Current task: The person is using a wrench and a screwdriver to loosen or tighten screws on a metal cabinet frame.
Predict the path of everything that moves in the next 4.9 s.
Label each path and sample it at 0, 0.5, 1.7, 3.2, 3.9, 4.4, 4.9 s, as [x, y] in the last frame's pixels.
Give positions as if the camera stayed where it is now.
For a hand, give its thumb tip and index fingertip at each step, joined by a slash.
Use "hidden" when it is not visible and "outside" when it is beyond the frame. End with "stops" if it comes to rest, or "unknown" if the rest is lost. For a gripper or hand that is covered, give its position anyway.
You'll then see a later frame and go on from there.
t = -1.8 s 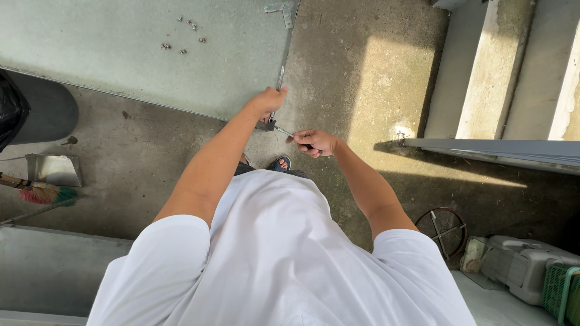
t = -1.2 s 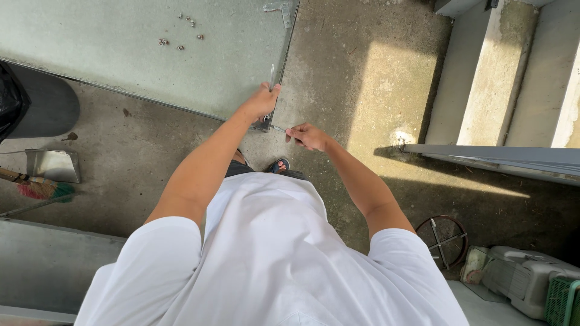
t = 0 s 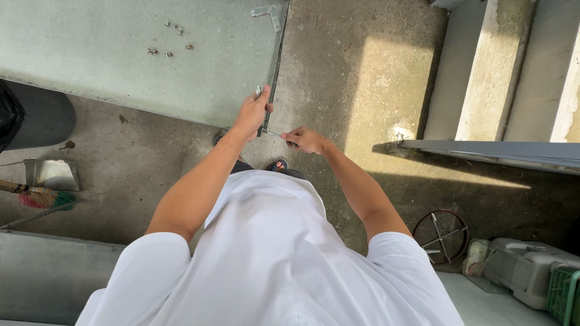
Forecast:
silver adjustable wrench: [257, 107] [263, 98] [265, 99] [261, 99] [266, 97] [251, 104] [245, 109]
left hand: [266, 87]/[272, 103] [274, 76]/[278, 84] [277, 79]/[277, 93] [270, 74]/[266, 83] [275, 73]/[277, 88] [247, 73]/[248, 98] [243, 89]/[243, 106]
right hand: [281, 135]/[291, 148] [283, 137]/[294, 137] [283, 133]/[279, 142] [282, 138]/[279, 132] [282, 135]/[279, 145] [281, 135]/[275, 145] [283, 131]/[275, 138]

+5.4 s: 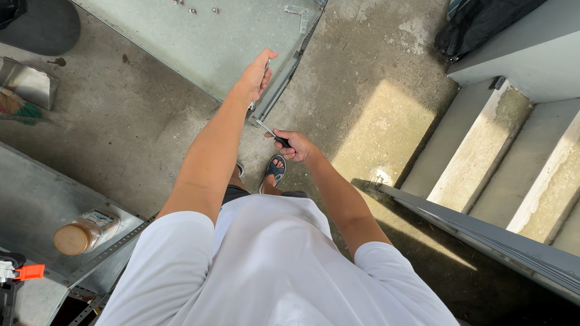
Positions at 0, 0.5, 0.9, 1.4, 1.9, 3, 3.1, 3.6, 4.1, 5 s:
silver adjustable wrench: [259, 85] [247, 94] [261, 90] [263, 89] [260, 89] [257, 87] [256, 87] [256, 90] [256, 94] [251, 95]
left hand: [275, 54]/[263, 74] [255, 73]/[246, 92] [276, 63]/[264, 82] [278, 65]/[265, 82] [276, 63]/[262, 80] [273, 61]/[260, 78] [274, 61]/[260, 77] [272, 65]/[259, 82] [273, 67]/[259, 84] [269, 68]/[255, 85]
right hand: [275, 129]/[266, 137] [275, 128]/[265, 136] [273, 131]/[267, 138] [270, 134]/[274, 126] [269, 130]/[266, 131] [263, 132]/[264, 124] [263, 134]/[263, 124] [267, 134]/[258, 134] stops

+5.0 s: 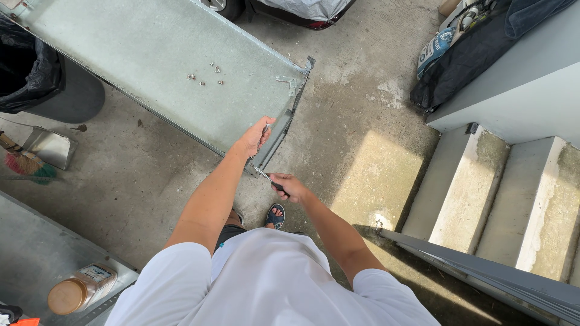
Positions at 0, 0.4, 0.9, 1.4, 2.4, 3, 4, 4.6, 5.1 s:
silver adjustable wrench: [258, 142] [260, 140] [262, 141] [263, 145] [280, 135] [243, 125] [268, 146] [261, 126] [272, 131]
black-handled screwdriver: [272, 182] [273, 176] [271, 178] [272, 186] [287, 181] [281, 173] [274, 176] [284, 188] [281, 189]
left hand: [273, 119]/[262, 134] [274, 119]/[263, 134] [275, 120]/[265, 133] [278, 122]/[267, 136] [296, 117]/[286, 133] [256, 146]/[256, 142] [263, 157]/[263, 150] [257, 137]/[262, 135] [272, 145]/[269, 142]
right hand: [271, 174]/[265, 175] [268, 181]/[266, 172] [268, 181]/[267, 174] [271, 180]/[264, 185] [287, 186]/[285, 178] [274, 166]/[271, 166] [267, 171]/[267, 168] [279, 188]/[281, 185] [276, 186]/[279, 183]

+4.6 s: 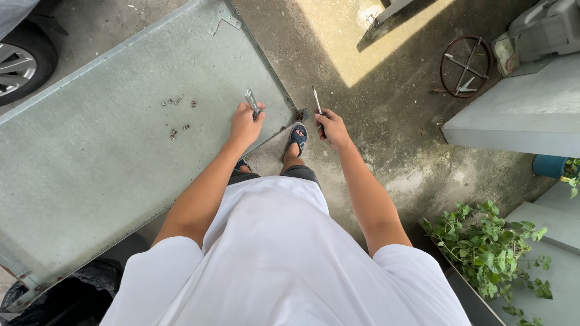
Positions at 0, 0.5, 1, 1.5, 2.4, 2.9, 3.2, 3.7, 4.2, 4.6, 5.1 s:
silver adjustable wrench: [253, 104] [262, 95] [267, 84] [281, 86] [292, 90] [294, 82] [294, 81] [291, 88] [295, 86] [289, 84] [300, 81]
black-handled screwdriver: [319, 110] [318, 114] [317, 115] [319, 112] [335, 105] [338, 94] [342, 93] [337, 88] [338, 88] stops
left hand: [263, 113]/[262, 107] [276, 102]/[270, 103] [278, 89]/[278, 93] [288, 87]/[291, 93] [299, 94]/[303, 104] [302, 94]/[299, 95] [301, 91]/[304, 100] [302, 91]/[299, 98] [306, 91]/[307, 91] [301, 99]/[298, 98] [310, 84]/[308, 92]
right hand: [317, 115]/[314, 112] [314, 118]/[312, 113] [313, 119]/[311, 115] [316, 116]/[313, 112] [340, 112]/[332, 106] [344, 98]/[340, 92] [349, 96]/[346, 90] [344, 90]/[340, 85] [342, 90]/[339, 88] [344, 88]/[341, 86] [343, 84]/[343, 92]

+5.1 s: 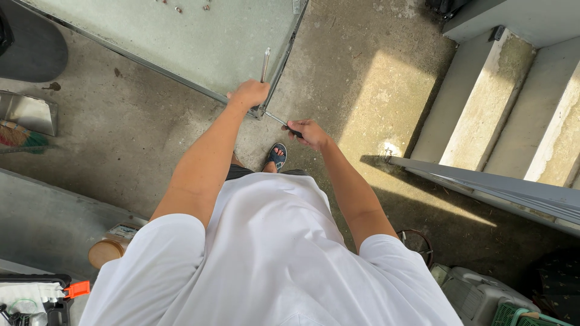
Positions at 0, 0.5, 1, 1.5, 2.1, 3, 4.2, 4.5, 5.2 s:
left hand: [265, 87]/[261, 95] [259, 95]/[259, 99] [264, 96]/[261, 100] [258, 98]/[258, 100] [267, 89]/[262, 96] [262, 85]/[257, 93] [261, 86]/[257, 101] [261, 89]/[259, 103] [258, 91]/[253, 96]
right hand: [288, 122]/[283, 129] [288, 119]/[282, 132] [287, 126]/[291, 119] [288, 120]/[284, 130] [283, 123]/[284, 121] [277, 134]/[279, 132] [281, 125]/[272, 129] [276, 128]/[279, 125] [274, 129]/[273, 123]

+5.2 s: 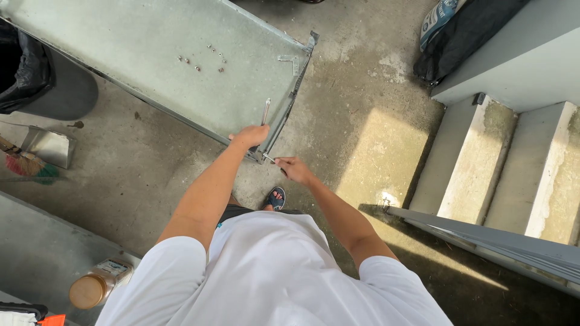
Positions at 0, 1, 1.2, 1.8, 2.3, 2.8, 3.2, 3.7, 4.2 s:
silver adjustable wrench: [264, 122] [268, 124] [269, 119] [275, 119] [264, 119] [256, 117] [260, 115] stops
black-handled screwdriver: [277, 164] [283, 164] [288, 158] [290, 158] [280, 161] stops
right hand: [277, 162]/[276, 157] [279, 160]/[276, 151] [289, 168]/[275, 149] [300, 152]/[295, 158] [284, 158]/[282, 169] [279, 164]/[279, 163] [280, 155]/[272, 162] stops

